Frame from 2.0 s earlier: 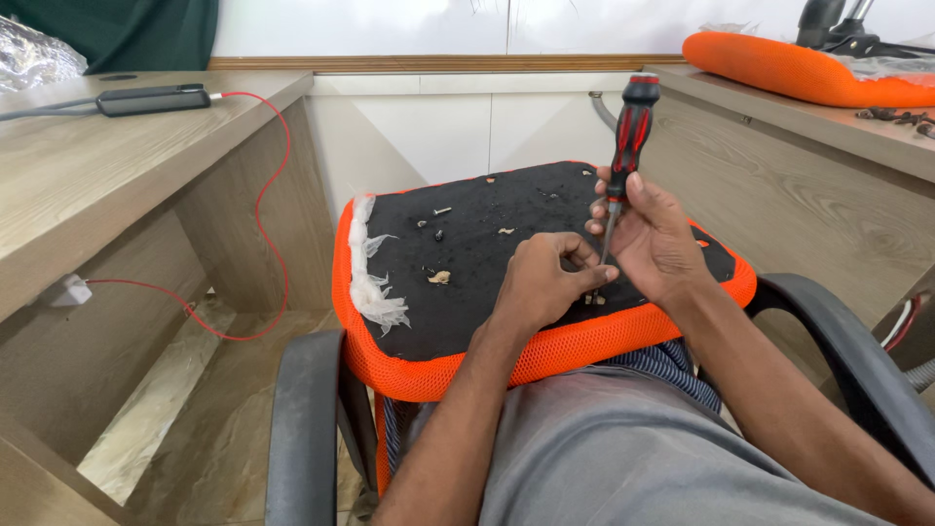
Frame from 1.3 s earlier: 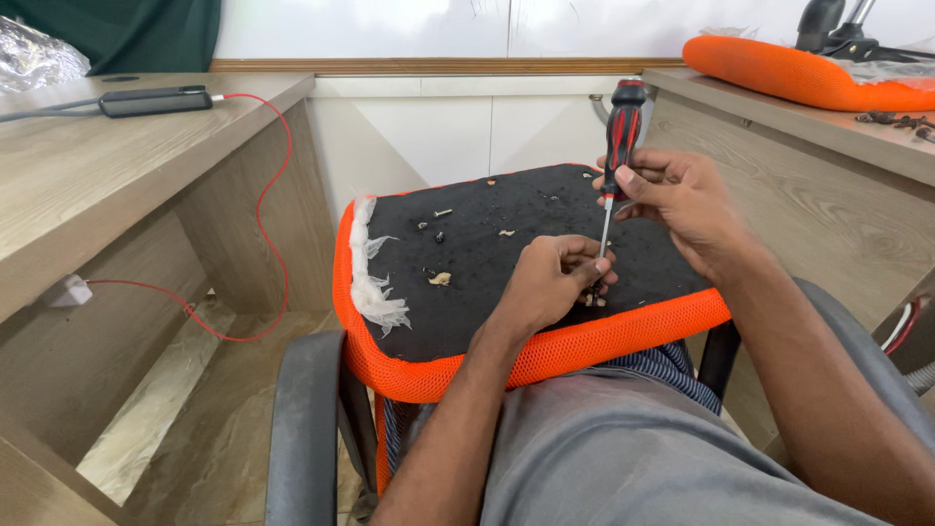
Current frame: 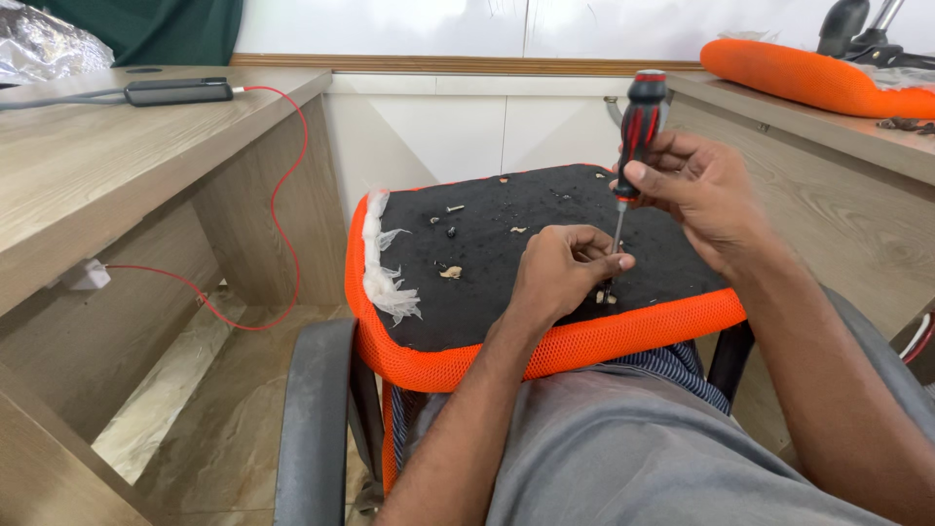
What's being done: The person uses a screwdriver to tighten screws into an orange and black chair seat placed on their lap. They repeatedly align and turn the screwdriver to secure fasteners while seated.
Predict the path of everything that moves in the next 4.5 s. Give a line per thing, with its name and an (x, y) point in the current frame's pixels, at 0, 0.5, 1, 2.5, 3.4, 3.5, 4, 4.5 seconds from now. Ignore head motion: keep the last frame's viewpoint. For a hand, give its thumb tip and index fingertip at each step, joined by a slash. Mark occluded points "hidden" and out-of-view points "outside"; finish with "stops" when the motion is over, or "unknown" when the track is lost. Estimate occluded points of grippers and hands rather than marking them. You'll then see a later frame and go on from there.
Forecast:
left hand: (629, 264)/(614, 260) (625, 261)/(616, 255) (628, 247)/(621, 237) (626, 246)/(622, 237) (631, 252)/(614, 244) (632, 253)/(613, 247) (619, 246)/(623, 239) (629, 251)/(615, 246)
right hand: (630, 170)/(628, 149) (636, 161)/(622, 152) (642, 153)/(618, 149) (627, 161)/(613, 140) (629, 162)/(612, 147) (633, 159)/(606, 152) (636, 162)/(608, 149) (633, 164)/(606, 156)

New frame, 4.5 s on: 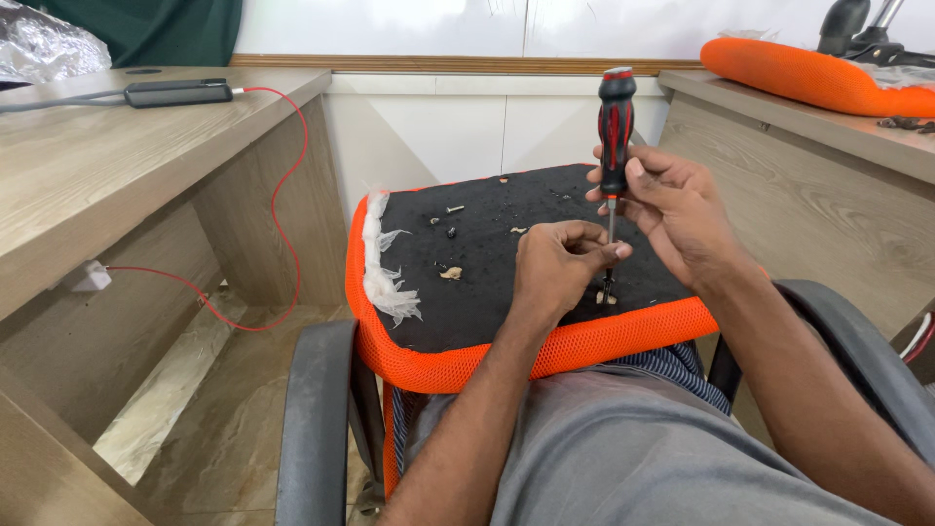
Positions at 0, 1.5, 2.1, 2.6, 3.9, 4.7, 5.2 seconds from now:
red and black screwdriver: (614, 159) (611, 160) (604, 164) (607, 173) (622, 163) (618, 159) (639, 154)
left hand: (627, 251)/(614, 246) (608, 250)/(623, 243) (611, 251)/(620, 254) (608, 260)/(616, 268) (614, 247)/(620, 263) (620, 281)/(615, 268) (615, 282)/(606, 270)
right hand: (631, 164)/(604, 156) (619, 168)/(595, 169) (622, 170)/(590, 172) (622, 179)/(589, 178) (620, 176)/(600, 169) (629, 164)/(598, 157) (652, 156)/(618, 150)

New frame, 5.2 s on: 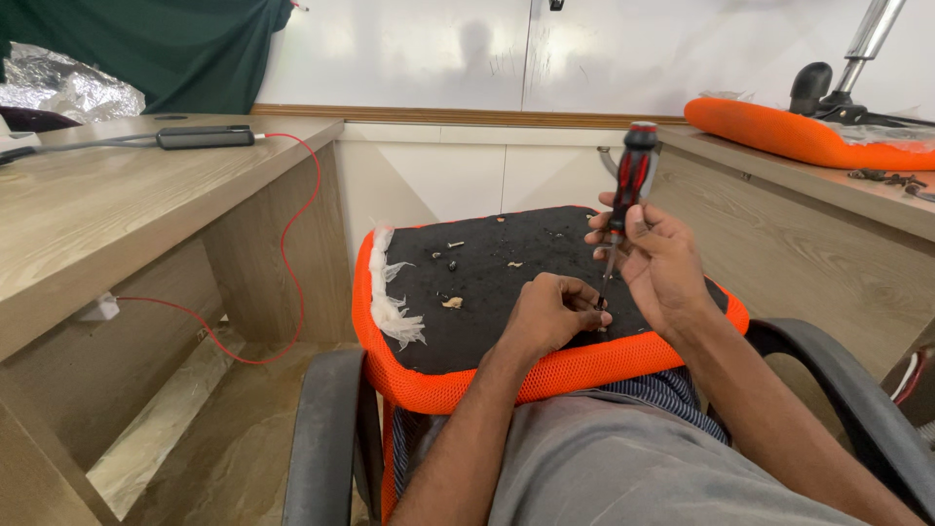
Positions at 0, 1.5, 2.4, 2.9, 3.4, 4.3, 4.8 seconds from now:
red and black screwdriver: (622, 206) (614, 207) (629, 206) (628, 205) (620, 204) (602, 208) (626, 205)
right hand: (633, 208)/(604, 202) (621, 209)/(609, 200) (634, 209)/(620, 195) (626, 212)/(618, 195) (636, 207)/(608, 205) (609, 217)/(588, 213) (626, 213)/(606, 203)

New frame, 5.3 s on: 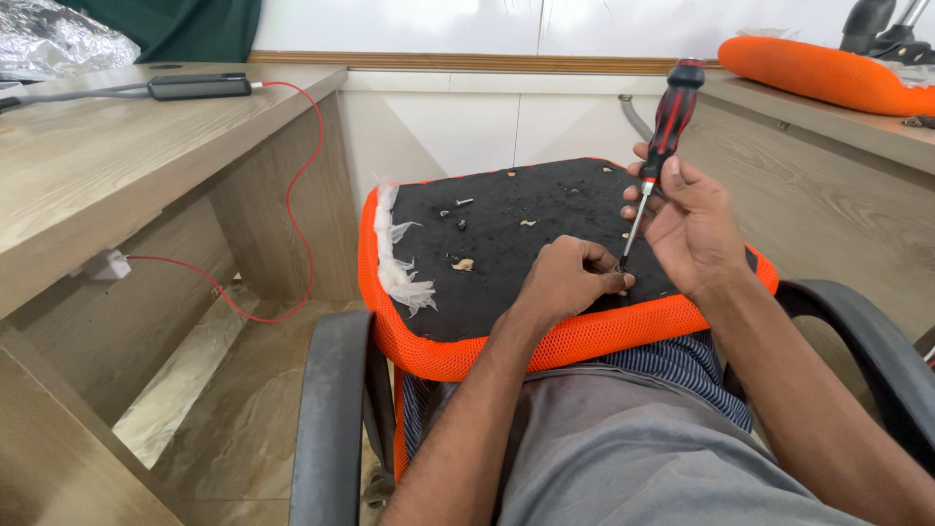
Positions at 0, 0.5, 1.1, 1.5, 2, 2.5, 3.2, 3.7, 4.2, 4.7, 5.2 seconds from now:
red and black screwdriver: (657, 153) (652, 153) (660, 150) (662, 148) (657, 148) (651, 145) (648, 147) (639, 151) (639, 149) (652, 147) (654, 147)
left hand: (629, 284)/(616, 281) (629, 284)/(617, 281) (630, 284)/(616, 281) (584, 231)/(607, 234) (576, 199)/(579, 264) (641, 216)/(635, 208) (653, 209)/(644, 210) (640, 224)/(634, 214) (641, 213)/(634, 214) (649, 216)/(640, 214) (647, 218)/(637, 217)
right hand: (673, 157)/(639, 151) (665, 160)/(639, 149) (674, 159)/(640, 146) (669, 152)/(638, 146) (651, 160)/(629, 146) (663, 152)/(632, 145) (646, 276)/(667, 273) (610, 276)/(629, 285) (619, 283)/(631, 289) (632, 286)/(640, 287) (624, 286)/(629, 289)

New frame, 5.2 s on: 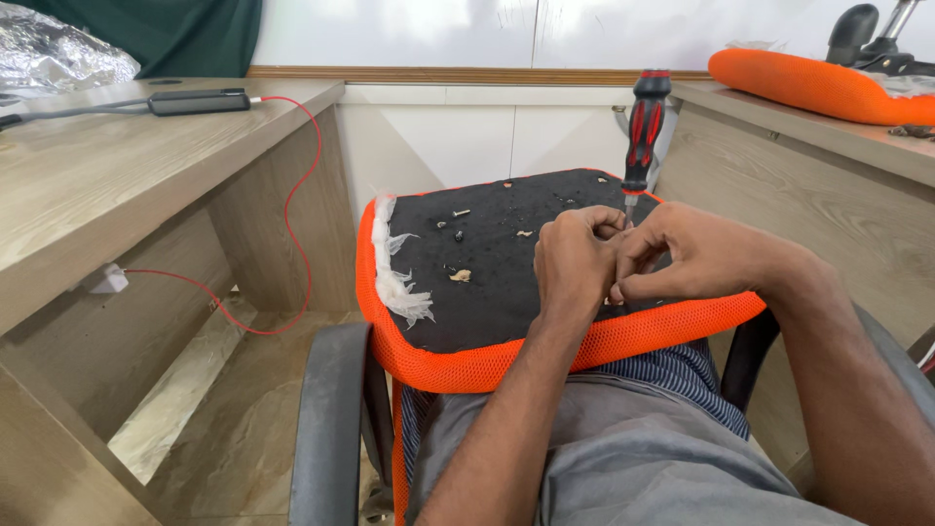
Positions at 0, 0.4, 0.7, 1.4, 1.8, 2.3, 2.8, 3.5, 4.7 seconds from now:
red and black screwdriver: (638, 161) (640, 160) (658, 162) (648, 161) (648, 161) (628, 163) (636, 161) (645, 161) (711, 167)
left hand: (634, 230)/(625, 228) (635, 233)/(621, 233) (656, 235)/(629, 237) (624, 252)/(626, 250) (626, 259)/(623, 259) (628, 263)/(621, 257) (628, 263)/(620, 254) (626, 263)/(621, 255) (560, 262)/(538, 246)
right hand: (613, 298)/(618, 301) (631, 278)/(635, 289) (685, 160)/(683, 190) (665, 168)/(626, 171) (665, 169)/(627, 166) (650, 169)/(624, 175) (657, 167)/(630, 170) (645, 172)/(623, 159) (702, 157)/(701, 153)

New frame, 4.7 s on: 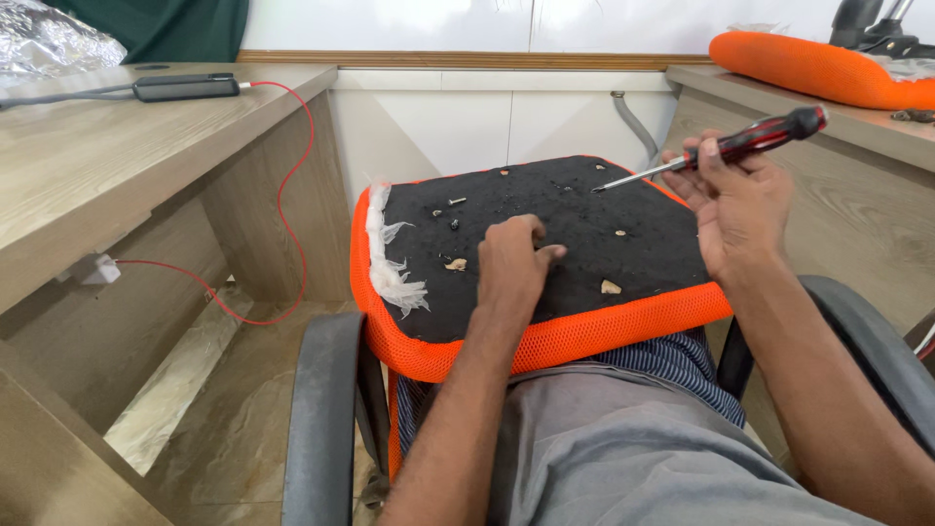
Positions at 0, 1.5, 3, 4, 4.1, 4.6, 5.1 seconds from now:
red and black screwdriver: (716, 152) (584, 246) (730, 217) (721, 245) (688, 235) (690, 245) (706, 237)
orange and black chair seat: (542, 259) (542, 259) (544, 259) (534, 234) (527, 231) (518, 224) (519, 228)
left hand: (560, 250)/(538, 234) (480, 199)/(502, 213) (622, 329)/(580, 260) (544, 311)/(561, 256) (523, 309)/(547, 255) (476, 289)/(501, 248) (508, 263)/(472, 246)
right hand: (706, 142)/(706, 138) (542, 272)/(532, 236) (663, 206)/(689, 202) (659, 238)/(693, 232) (655, 246)/(685, 239) (657, 240)/(683, 261) (651, 219)/(686, 228)

